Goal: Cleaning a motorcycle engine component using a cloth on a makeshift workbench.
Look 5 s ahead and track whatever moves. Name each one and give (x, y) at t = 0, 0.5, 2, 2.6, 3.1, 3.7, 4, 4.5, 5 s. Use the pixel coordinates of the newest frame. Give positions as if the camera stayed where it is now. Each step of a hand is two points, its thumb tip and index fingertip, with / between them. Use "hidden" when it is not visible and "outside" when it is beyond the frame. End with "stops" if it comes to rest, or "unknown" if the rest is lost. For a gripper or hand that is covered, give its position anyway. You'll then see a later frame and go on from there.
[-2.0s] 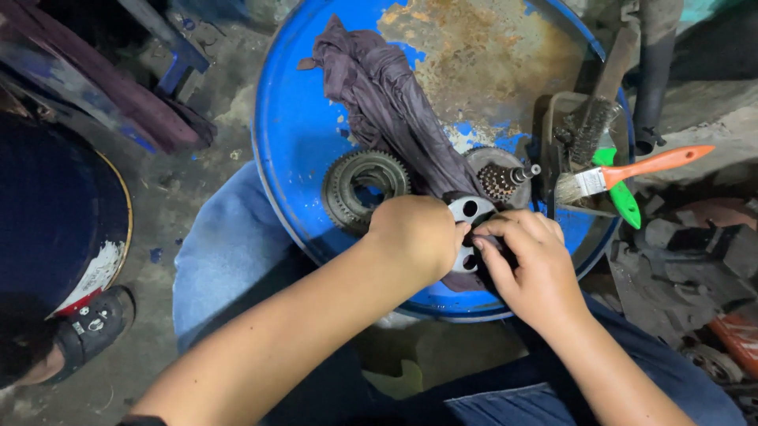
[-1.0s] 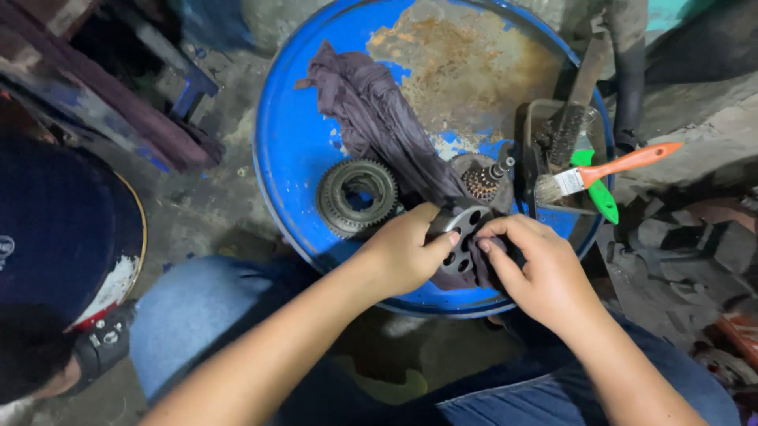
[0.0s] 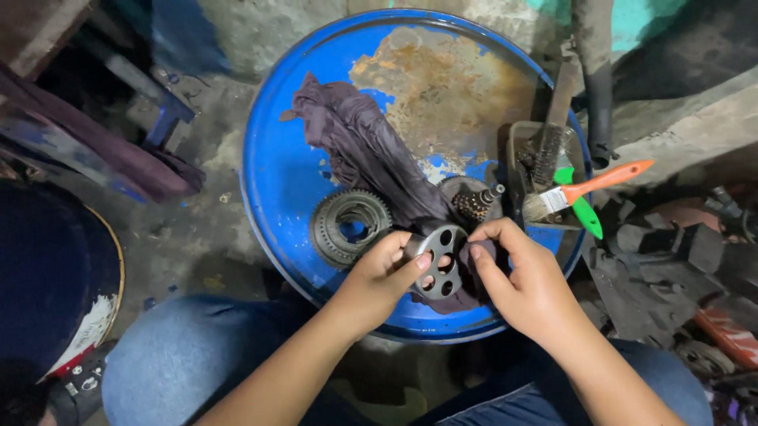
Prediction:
round metal clutch housing with holes: (435, 262) (436, 258) (436, 241) (430, 211) (423, 192) (426, 200) (427, 203) stops
long dark purple cloth: (381, 173) (383, 170) (383, 163) (380, 156) (377, 150) stops
left hand: (430, 256)/(434, 252) (420, 247)/(425, 242) (420, 234)/(426, 218) (404, 188)/(412, 179) (375, 172)/(410, 158) (382, 185)/(421, 170) (386, 189)/(425, 173) (387, 186)/(424, 170) (393, 184)/(435, 173)
right hand: (476, 252)/(473, 248) (490, 253)/(504, 259) (475, 249)/(475, 235) (497, 217)/(497, 207) (480, 218)/(484, 208) (469, 222)/(471, 209) (470, 220)/(474, 209) (471, 213)/(473, 204) (476, 213)/(483, 202)

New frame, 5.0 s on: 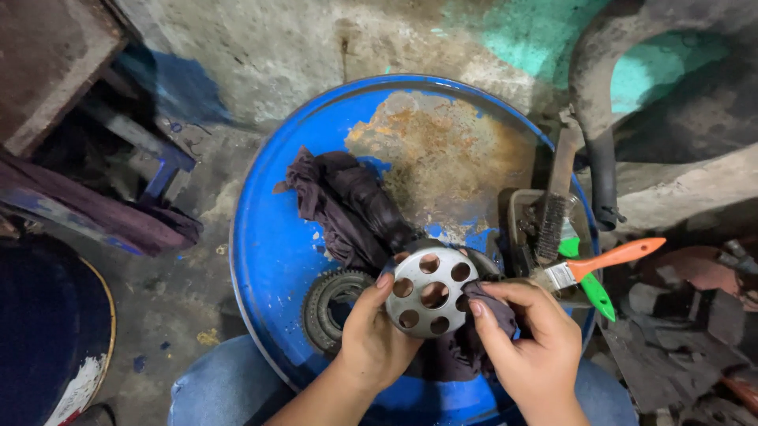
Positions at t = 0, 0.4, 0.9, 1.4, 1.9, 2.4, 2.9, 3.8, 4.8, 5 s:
round metal clutch housing with holes: (431, 292) (433, 300) (430, 298) (432, 303) (440, 311) (445, 325) (435, 318) (445, 325) (443, 317) (440, 315)
left hand: (390, 273)/(434, 255) (397, 290)/(420, 277) (395, 281)/(441, 260) (394, 289)/(426, 280) (423, 337)/(450, 300) (428, 354)/(453, 325) (401, 332)/(437, 316) (422, 347)/(457, 323) (416, 336)/(457, 308) (415, 328)/(461, 306)
right hand: (478, 303)/(486, 291) (466, 309)/(472, 304) (476, 300)/(485, 298) (452, 323)/(462, 318) (500, 304)/(499, 303) (494, 299)/(492, 301) (510, 313)/(506, 311) (496, 330)/(501, 322) (487, 328)/(500, 322) (484, 327)/(497, 320)

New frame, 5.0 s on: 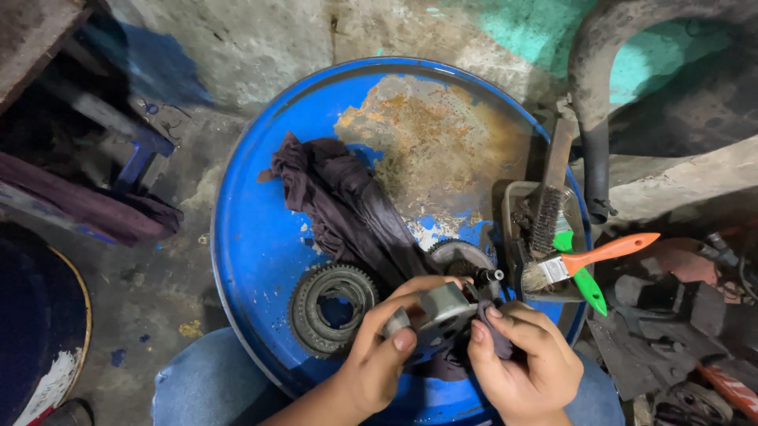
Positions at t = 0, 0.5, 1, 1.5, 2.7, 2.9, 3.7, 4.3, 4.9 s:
round metal clutch housing with holes: (436, 315) (433, 305) (438, 308) (437, 307) (443, 302) (444, 296) (446, 301) (438, 295) (439, 300)
left hand: (411, 331)/(457, 305) (408, 322)/(443, 297) (425, 339)/(436, 301) (452, 342)/(441, 298) (459, 339)/(442, 324) (449, 323)/(430, 320) (458, 341)/(436, 316) (406, 306)/(437, 292) (406, 303)/(434, 291)
right hand: (479, 324)/(492, 317) (471, 313)/(478, 307) (478, 310)/(482, 306) (467, 308)/(469, 301) (473, 310)/(469, 307) (472, 302)/(468, 294) (491, 305)/(480, 298) (453, 326)/(458, 309) (431, 341)/(438, 333)

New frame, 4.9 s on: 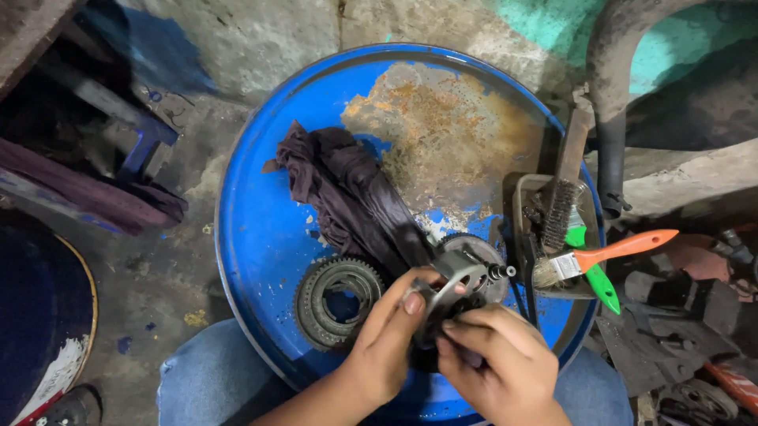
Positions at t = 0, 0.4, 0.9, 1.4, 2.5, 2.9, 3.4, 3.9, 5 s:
left hand: (415, 299)/(443, 287) (416, 297)/(446, 292) (419, 300)/(460, 292) (426, 293)/(466, 291) (404, 296)/(439, 293) (417, 306)/(460, 307) (420, 303)/(458, 303) (392, 288)/(448, 301) (396, 295)/(451, 295)
right hand: (439, 337)/(446, 330) (430, 347)/(437, 339) (447, 334)/(454, 323) (465, 318)/(469, 312) (441, 348)/(449, 337) (441, 342)/(451, 334) (462, 330)/(466, 316) (439, 343)/(445, 337) (444, 332)/(451, 324)

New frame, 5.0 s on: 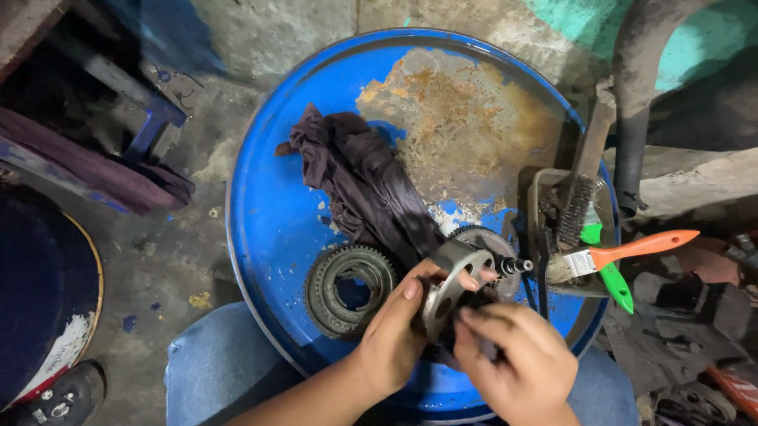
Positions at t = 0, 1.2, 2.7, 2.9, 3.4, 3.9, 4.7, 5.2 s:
round metal clutch housing with holes: (456, 288) (465, 294) (433, 277) (431, 276) (420, 263) (419, 266) (417, 265) (425, 274)
long dark purple cloth: (385, 195) (387, 195) (377, 194) stops
left hand: (413, 284)/(468, 287) (436, 291)/(481, 298) (373, 270)/(431, 265) (369, 264)/(425, 263) (367, 260)/(417, 251) (372, 272)/(422, 258) (370, 246)/(410, 252) (392, 261)/(427, 264)
right hand: (457, 324)/(465, 316) (475, 320)/(481, 316) (453, 320)/(461, 313) (437, 331)/(445, 323) (426, 330)/(435, 322) (425, 335)/(432, 326) (446, 327)/(454, 314) (477, 301)/(482, 296)

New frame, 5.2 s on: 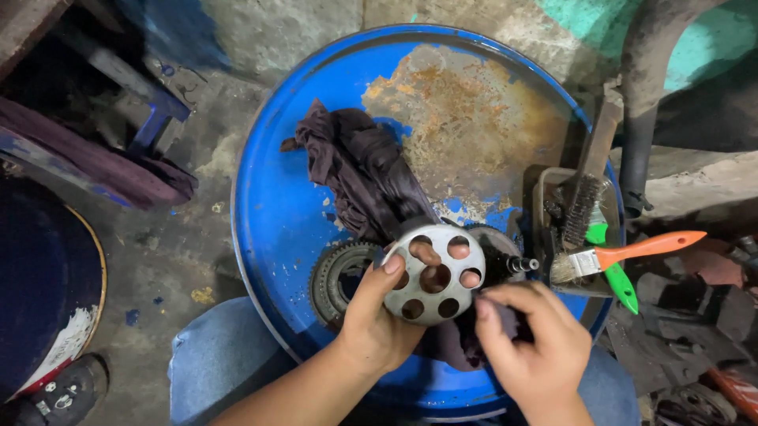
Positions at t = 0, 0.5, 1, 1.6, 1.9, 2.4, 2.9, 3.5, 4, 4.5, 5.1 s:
left hand: (400, 260)/(434, 264) (413, 276)/(423, 280) (424, 284)/(435, 280) (405, 258)/(435, 262) (390, 243)/(421, 251) (417, 282)/(446, 280) (425, 288)/(449, 282) (406, 267)/(442, 270) (393, 252)/(424, 262) (393, 251)/(426, 260) (389, 243)/(421, 251)
right hand: (483, 301)/(488, 296) (476, 308)/(479, 302) (476, 305)/(477, 300) (511, 291)/(512, 291) (501, 296)/(511, 297) (478, 308)/(482, 293) (469, 312)/(471, 314) (465, 310)/(469, 312) (459, 316)/(464, 314) (482, 296)/(482, 292) (448, 311)/(451, 306)

